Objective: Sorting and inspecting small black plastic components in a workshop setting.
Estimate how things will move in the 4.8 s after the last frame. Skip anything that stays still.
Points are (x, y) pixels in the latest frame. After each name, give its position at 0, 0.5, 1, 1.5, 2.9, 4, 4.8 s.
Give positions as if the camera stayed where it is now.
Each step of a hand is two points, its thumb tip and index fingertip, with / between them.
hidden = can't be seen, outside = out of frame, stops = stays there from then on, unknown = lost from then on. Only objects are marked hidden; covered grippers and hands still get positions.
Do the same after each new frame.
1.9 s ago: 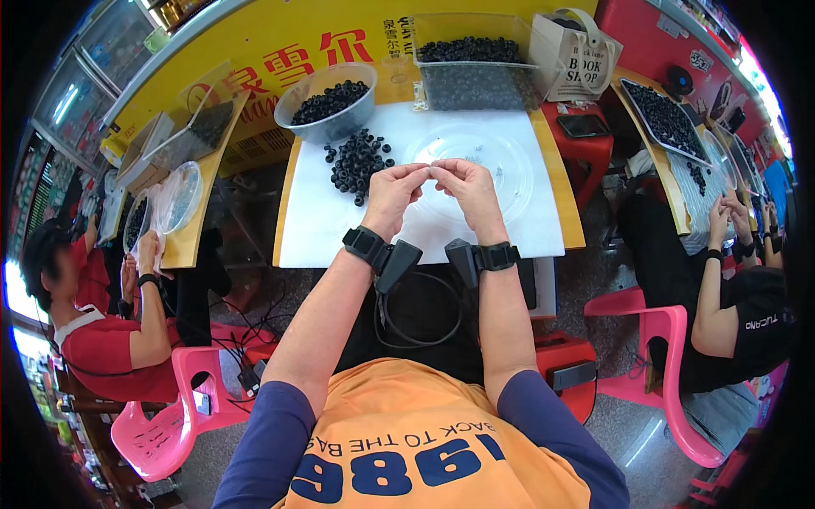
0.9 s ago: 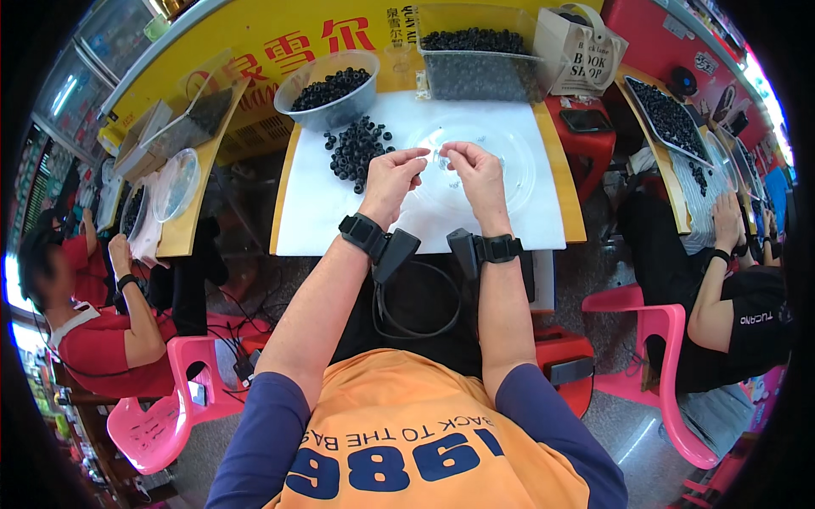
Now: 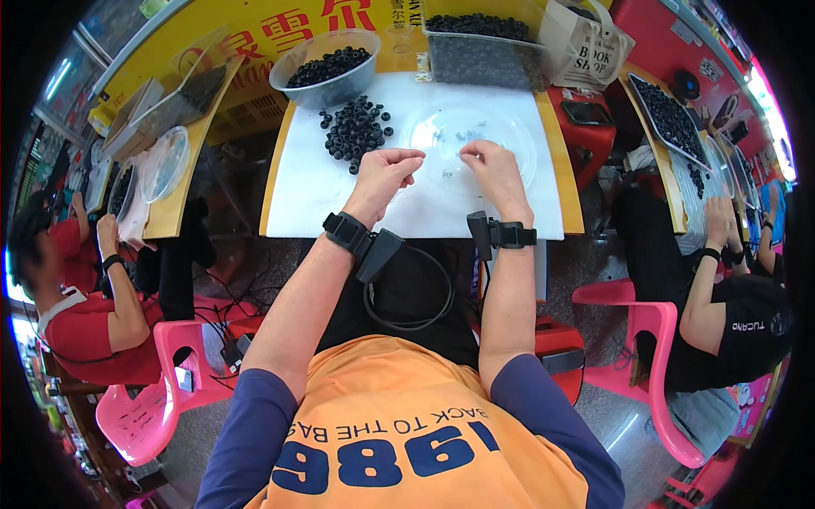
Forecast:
left hand: (422, 160)/(425, 157) (440, 144)/(443, 135) (435, 140)/(434, 146) (432, 144)/(431, 139) (426, 143)/(422, 138) (324, 241)/(335, 222) (326, 246)/(336, 235)
right hand: (465, 159)/(464, 154) (450, 146)/(446, 144) (448, 148)/(451, 143) (474, 152)/(472, 146) (476, 143)/(477, 138) (338, 240)/(338, 231) (398, 147)/(395, 142)

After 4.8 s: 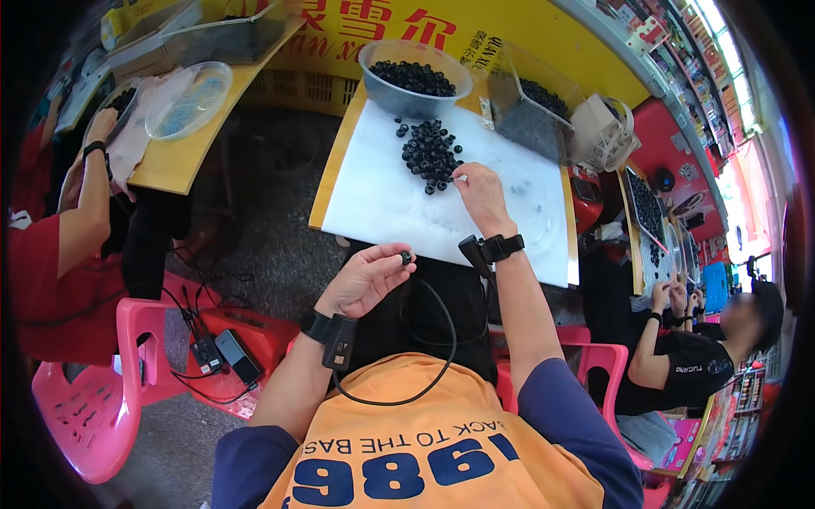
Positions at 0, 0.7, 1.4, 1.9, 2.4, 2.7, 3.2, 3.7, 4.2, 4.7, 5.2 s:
small black plastic ring: (406, 257) (408, 247) (409, 251) (411, 253) (413, 260) (418, 267) (422, 274) (423, 238) hidden hidden hidden
small black plastic insert: (456, 177) (440, 225) (417, 254) hidden hidden hidden hidden hidden hidden hidden hidden
left hand: (397, 258)/(406, 249) (396, 248)/(403, 238) (398, 251)/(406, 242) (400, 253)/(409, 242) (405, 255)/(414, 243) (407, 262)/(418, 264) (411, 268)/(422, 277) (374, 238)/(401, 248) (389, 244)/(398, 250) (583, 426)/(566, 416) (626, 453)/(617, 443)
right hand: (461, 180)/(459, 175) (445, 227)/(439, 219) (423, 260)/(423, 251) (418, 263)/(421, 256) (416, 270)/(418, 251) (416, 284)/(409, 259) (418, 286)/(415, 265) (423, 250)/(421, 230) (557, 91)/(562, 84) (326, 354)/(314, 348) (385, 438)/(387, 404)

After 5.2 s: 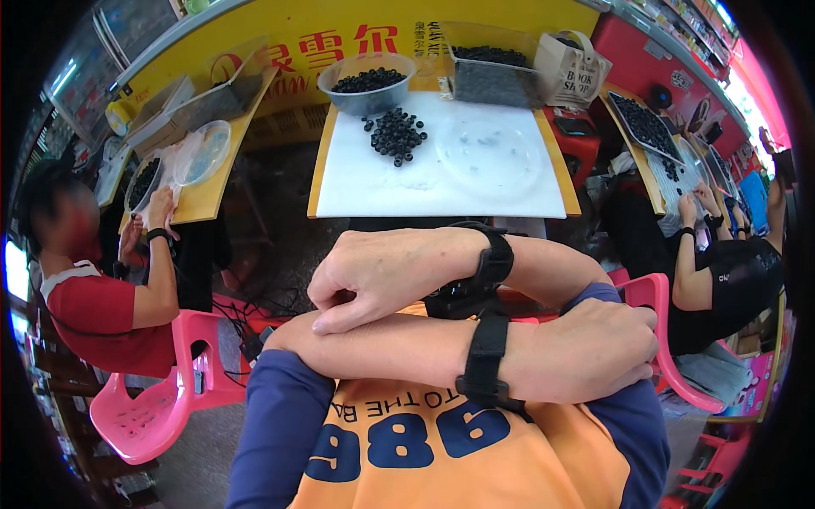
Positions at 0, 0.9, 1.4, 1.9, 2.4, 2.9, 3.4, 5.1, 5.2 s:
left hand: (645, 373)/(632, 362) (637, 373)/(626, 364) (410, 224)/(414, 85) unknown
right hand: (319, 328)/(337, 312) (305, 330)/(312, 311) (418, 254)/(417, 249) unknown

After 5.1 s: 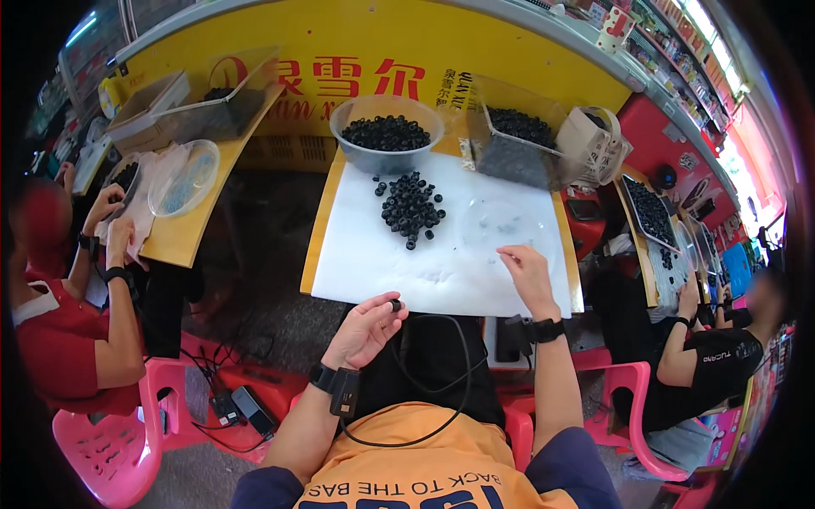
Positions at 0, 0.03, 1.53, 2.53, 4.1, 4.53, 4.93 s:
small black plastic ring: (396, 305) (397, 307) (395, 298) (366, 284) (408, 262) stops
small black plastic insert: hidden hidden hidden (434, 194) (419, 263) (418, 266) hidden
left hand: (388, 305)/(395, 294) (388, 305)/(396, 295) (390, 303)/(395, 292) (356, 291)/(361, 276) (400, 268)/(404, 256) stops
right hand: (506, 257)/(504, 252) (501, 253)/(498, 248) (406, 316)/(399, 290) (438, 198)/(432, 194) (424, 269)/(419, 257) (421, 273)/(418, 262) (415, 278)/(413, 266)

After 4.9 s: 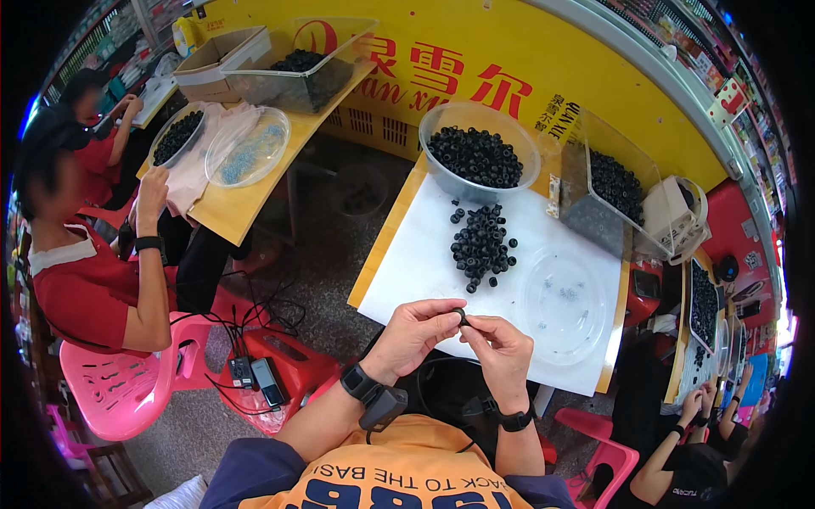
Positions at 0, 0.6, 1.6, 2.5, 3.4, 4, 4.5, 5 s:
small black plastic ring: (460, 316) (458, 333) (455, 331) (448, 314) (441, 319) (445, 319) hidden hidden
left hand: (452, 318)/(462, 302) (452, 327)/(458, 312) (446, 325)/(448, 330) (441, 314)/(448, 311) (447, 324)/(445, 313) (448, 325)/(447, 315) (437, 326)/(440, 307) (437, 334)/(440, 312)
right hand: (465, 331)/(467, 319) (454, 346)/(457, 315) (450, 343)/(451, 321) (445, 327)/(445, 304) (449, 330)/(453, 320) (453, 333)/(455, 323) (399, 315)/(399, 265) (398, 321)/(387, 282)

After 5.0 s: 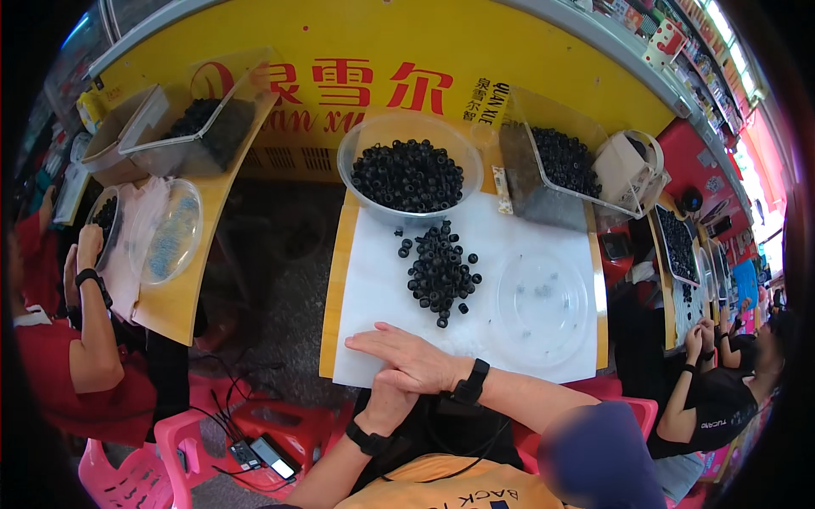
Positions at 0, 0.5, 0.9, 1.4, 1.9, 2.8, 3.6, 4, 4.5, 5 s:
small black plastic ring: hidden hidden hidden hidden hidden (418, 362) (426, 369) (426, 367) (429, 370) (430, 375)
left hand: (420, 372)/(416, 351) (423, 365)/(411, 334) (425, 375)/(426, 363) (426, 380)/(427, 366) (419, 381)/(423, 367) (418, 370)/(417, 360) (425, 370)/(422, 354) (418, 369)/(422, 357) (417, 369)/(424, 362) (421, 373)/(427, 364)
right hand: (375, 383)/(351, 342) (368, 365)/(346, 340) (383, 356)/(361, 336) (385, 364)/(358, 347) (387, 360)/(362, 348) (428, 370)/(428, 359) (432, 378)/(428, 365) (439, 379)/(443, 370) (438, 385)/(441, 371) (439, 391)/(444, 382)

